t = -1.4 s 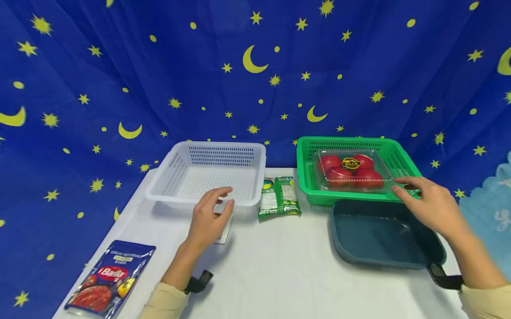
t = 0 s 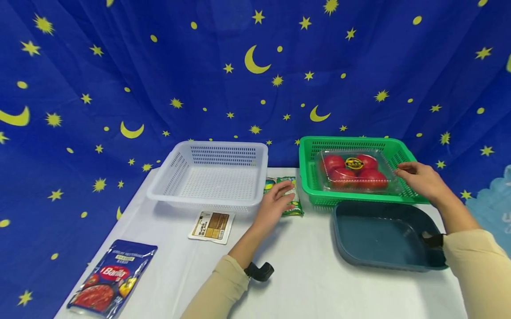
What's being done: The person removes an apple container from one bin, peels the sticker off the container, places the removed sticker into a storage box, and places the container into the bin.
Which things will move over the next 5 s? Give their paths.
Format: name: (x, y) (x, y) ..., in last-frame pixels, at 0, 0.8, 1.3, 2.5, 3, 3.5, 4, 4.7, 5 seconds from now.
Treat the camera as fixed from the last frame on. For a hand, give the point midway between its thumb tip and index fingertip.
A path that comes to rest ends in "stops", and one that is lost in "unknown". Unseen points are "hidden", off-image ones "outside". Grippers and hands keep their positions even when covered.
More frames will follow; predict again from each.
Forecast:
clear plastic container of red apples: (355, 171) (355, 171) hidden (355, 167) (356, 161) (351, 161) (341, 170) (336, 179) (331, 184)
black and yellow oval sticker: (354, 163) (354, 163) (354, 163) (351, 158) (353, 150) (347, 150) (339, 159) (332, 169) (329, 173)
left hand: (291, 187) (303, 183) (302, 185) (301, 186) (301, 186) (299, 183) (294, 180) (293, 181) (295, 189)

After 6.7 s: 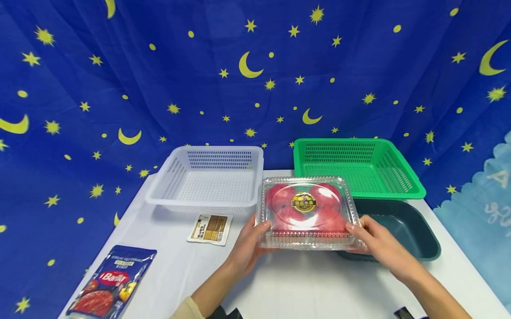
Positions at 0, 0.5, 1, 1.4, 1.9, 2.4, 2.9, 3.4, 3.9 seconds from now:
clear plastic container of red apples: (306, 212) (298, 223) (293, 233) (291, 238) (291, 247) (287, 250) stops
black and yellow oval sticker: (303, 202) (296, 213) (291, 223) (289, 229) (289, 237) (286, 240) stops
left hand: (268, 216) (260, 226) (256, 235) (251, 239) (250, 245) (249, 250) (244, 233) (249, 217) (255, 215)
right hand: (349, 229) (344, 242) (338, 252) (336, 258) (336, 269) (332, 273) (332, 274) (332, 254) (309, 233)

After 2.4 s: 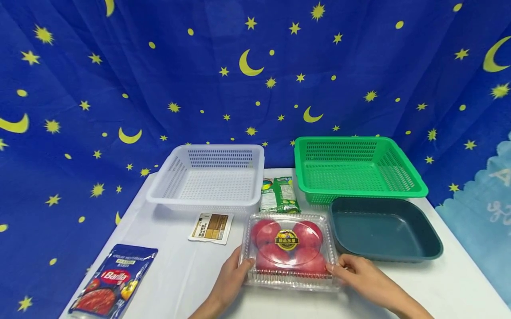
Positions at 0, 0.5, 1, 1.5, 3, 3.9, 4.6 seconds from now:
left hand: (250, 249) (244, 232) (250, 216) (256, 214) stops
right hand: (333, 272) (333, 273) (333, 253) (310, 232) (284, 235) (288, 236) (292, 233)

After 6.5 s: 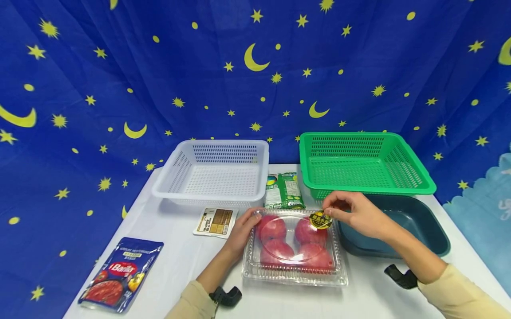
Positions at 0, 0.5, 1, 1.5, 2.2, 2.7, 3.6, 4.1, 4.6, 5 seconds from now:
black and yellow oval sticker: (320, 220) (338, 220) (353, 221) (358, 223) (354, 225) stops
right hand: (324, 212) (337, 211) (350, 213) (352, 214) (350, 215) (344, 215) (335, 210) (321, 209) (306, 214) (302, 213)

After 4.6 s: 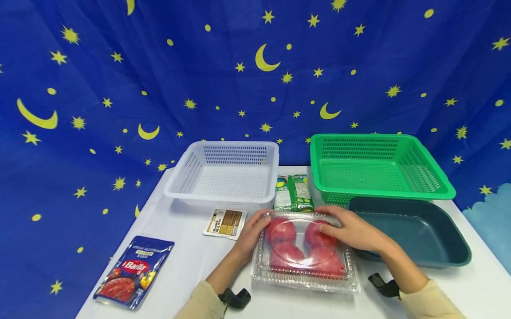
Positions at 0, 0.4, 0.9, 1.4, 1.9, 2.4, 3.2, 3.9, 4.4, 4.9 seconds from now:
clear plastic container of red apples: (303, 250) (303, 249) (302, 250) (298, 249) (295, 248) (294, 251) (295, 249) (298, 246) (299, 243) (300, 236)
left hand: (270, 214) (270, 214) (268, 215) (265, 214) (262, 214) (261, 214) (261, 213) (225, 198) (184, 187) (173, 190)
right hand: (316, 217) (313, 216) (313, 217) (320, 211) (332, 219) (333, 232) (332, 232) (335, 231) (338, 229) (339, 222)

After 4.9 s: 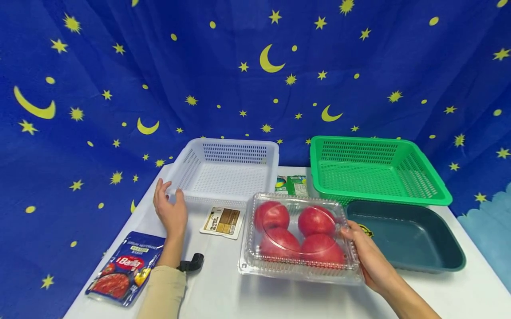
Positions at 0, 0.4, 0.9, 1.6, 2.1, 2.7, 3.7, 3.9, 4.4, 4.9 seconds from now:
clear plastic container of red apples: (299, 237) (297, 228) (291, 214) (280, 194) (267, 184) (258, 178) (246, 167) (243, 165) (238, 166) (234, 168)
right hand: (338, 224) (337, 219) (331, 207) (317, 187) (302, 174) (291, 167) (275, 157) (269, 157) (268, 154) (262, 157)

